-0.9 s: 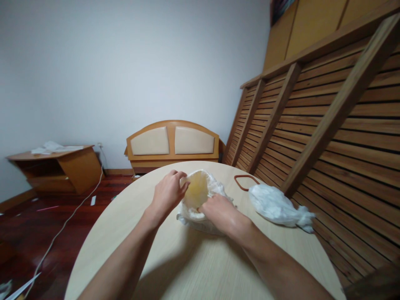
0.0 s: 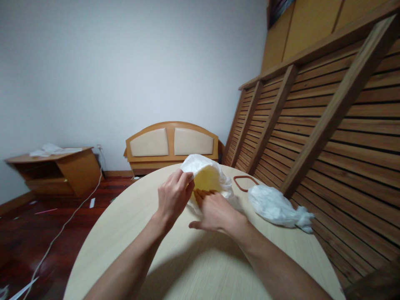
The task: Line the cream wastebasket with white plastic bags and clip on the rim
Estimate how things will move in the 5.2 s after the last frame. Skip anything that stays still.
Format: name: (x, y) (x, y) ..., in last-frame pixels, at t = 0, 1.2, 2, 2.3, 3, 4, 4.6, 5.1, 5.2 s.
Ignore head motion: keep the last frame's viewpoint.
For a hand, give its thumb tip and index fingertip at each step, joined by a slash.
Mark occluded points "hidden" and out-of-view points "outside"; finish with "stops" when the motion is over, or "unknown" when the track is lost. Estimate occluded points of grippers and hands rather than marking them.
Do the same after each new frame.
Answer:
cream wastebasket: (207, 183) (203, 183) (197, 183) (201, 184) (199, 209) (200, 209) (201, 212) stops
white plastic liner bag: (209, 185) (214, 188) (200, 190) (201, 195) (197, 225) (197, 225) (198, 229) (199, 232) (199, 233)
left hand: (188, 178)/(190, 178) (186, 178)/(186, 179) (180, 176)/(180, 177) (185, 179)/(184, 180) (195, 185)/(195, 185) (190, 184)/(190, 187) (193, 190)/(195, 193) stops
right hand: (189, 225)/(194, 199) (194, 215)/(199, 203) (213, 178)/(217, 174) (220, 176)/(217, 176) (207, 185)/(202, 183) (208, 188)/(210, 183) (208, 185)/(208, 192) (206, 189)/(206, 178) (206, 188)/(203, 182)

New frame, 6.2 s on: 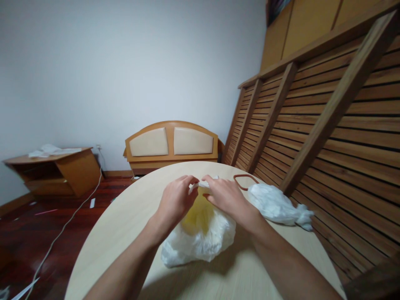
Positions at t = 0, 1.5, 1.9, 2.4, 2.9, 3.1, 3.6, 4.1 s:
cream wastebasket: (201, 215) (202, 213) (202, 213) (202, 213) (205, 209) (205, 206) (205, 212) (199, 207)
white plastic liner bag: (200, 233) (199, 237) (198, 237) (199, 238) (205, 229) (204, 225) (210, 224) (204, 231)
left hand: (194, 188)/(197, 186) (196, 193)/(199, 191) (196, 192)/(199, 190) (195, 192)/(197, 189) (192, 187)/(194, 188) (192, 185)/(193, 185) (200, 191)/(201, 178) (189, 180)/(192, 177)

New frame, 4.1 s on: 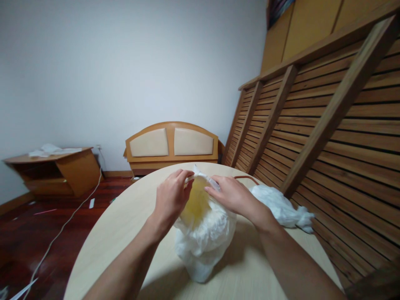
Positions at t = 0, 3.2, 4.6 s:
cream wastebasket: (200, 208) (206, 211) (193, 203)
left hand: (190, 181)/(193, 177) (199, 187)/(202, 183) (188, 182)/(186, 179)

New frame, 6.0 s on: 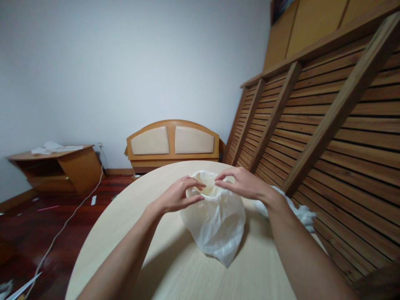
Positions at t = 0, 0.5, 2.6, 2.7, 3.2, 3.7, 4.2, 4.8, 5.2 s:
white plastic liner bag: (214, 220) (218, 219) (206, 228) stops
brown wastebasket rim: (248, 180) (248, 180) (248, 180) (248, 180) (238, 184) (206, 153) hidden (209, 173) (207, 182)
left hand: (206, 201)/(207, 191) (212, 202)/(215, 203) (194, 175)/(202, 179) (192, 173)/(202, 180) (194, 173)/(200, 176) (189, 164)/(189, 164) (188, 167)/(189, 170) (192, 166)/(188, 165) (188, 174)/(187, 175)
right hand: (216, 183)/(215, 183) (240, 184)/(237, 181) unknown

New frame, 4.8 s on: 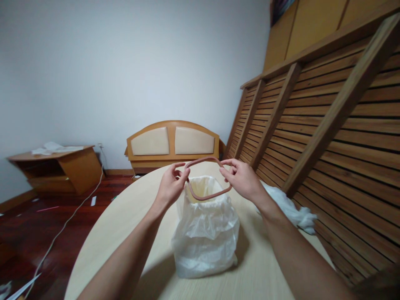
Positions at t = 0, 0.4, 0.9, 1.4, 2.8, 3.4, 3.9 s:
brown wastebasket rim: (208, 178) (205, 184) (205, 186) (205, 187) (204, 190) stops
left hand: (192, 168)/(188, 166) (188, 175)/(187, 176) (188, 179)/(188, 181) (188, 180)/(188, 183) (202, 196)/(202, 176) (202, 197)/(204, 178) (204, 202)/(201, 175)
right hand: (219, 169)/(219, 165) (214, 177)/(213, 175) (214, 182)/(210, 180) (217, 185)/(210, 184) (210, 207)/(205, 172) (208, 205)/(204, 175) (208, 209)/(204, 174)

